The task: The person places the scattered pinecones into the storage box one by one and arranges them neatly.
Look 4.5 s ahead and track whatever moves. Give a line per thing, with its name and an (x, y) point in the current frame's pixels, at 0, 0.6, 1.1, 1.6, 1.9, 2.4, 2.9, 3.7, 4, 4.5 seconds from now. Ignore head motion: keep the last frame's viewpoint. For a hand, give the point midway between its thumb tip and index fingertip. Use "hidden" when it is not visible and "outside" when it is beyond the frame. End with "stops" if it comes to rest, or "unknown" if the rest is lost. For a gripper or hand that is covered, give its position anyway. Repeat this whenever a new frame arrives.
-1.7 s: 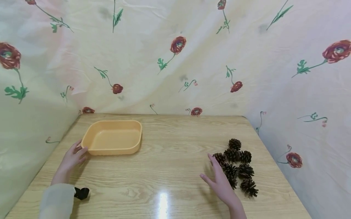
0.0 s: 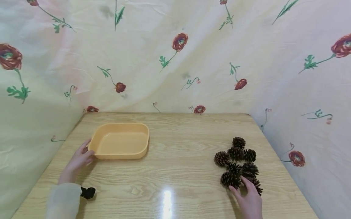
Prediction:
orange plastic storage box: hidden hidden (143, 153) (150, 155) (152, 157) (159, 158) (166, 159) (169, 162) stops
dark pinecone: (230, 179) (230, 179) (230, 179) (229, 179) (229, 177) (228, 176) (223, 174) (217, 169) (209, 162) (196, 155)
right hand: (244, 181) (243, 179) (242, 179) (243, 178) (244, 178) (243, 177) (238, 175) (231, 168) (223, 162) (210, 156)

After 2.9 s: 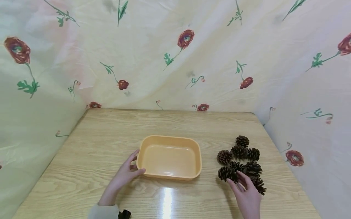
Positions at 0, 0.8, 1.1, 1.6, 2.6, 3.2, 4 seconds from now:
dark pinecone: (228, 174) (222, 168) (214, 161) (201, 155) (186, 152) (176, 151) (171, 152)
left hand: (151, 160) (154, 164) (155, 164) (156, 164) (154, 158) (156, 161) (154, 152)
right hand: (242, 174) (235, 167) (227, 161) (214, 155) (199, 151) (189, 151) (185, 151)

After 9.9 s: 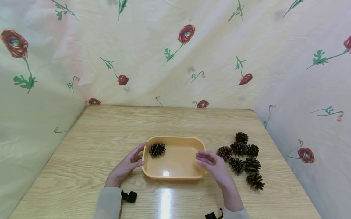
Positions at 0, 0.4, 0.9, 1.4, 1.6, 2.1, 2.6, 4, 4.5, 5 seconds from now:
right hand: (206, 157) (212, 154) (218, 153) (227, 151) (230, 150) (241, 149) (242, 149) (236, 150) (233, 149) unknown

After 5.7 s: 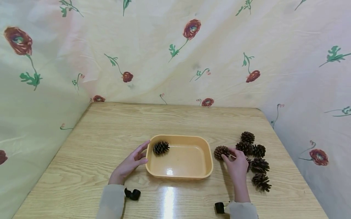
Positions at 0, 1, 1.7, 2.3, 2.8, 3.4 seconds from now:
round brown pinecone: (222, 153) (225, 150) (224, 147) (215, 145) (209, 145) (199, 145)
right hand: (234, 152) (237, 149) (237, 146) (228, 144) (222, 144) (212, 144)

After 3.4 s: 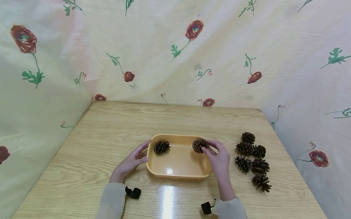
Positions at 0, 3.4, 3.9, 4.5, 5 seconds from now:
round brown pinecone: (200, 145) (176, 148) stops
right hand: (213, 145) (190, 144) (198, 144) (209, 146) (225, 146)

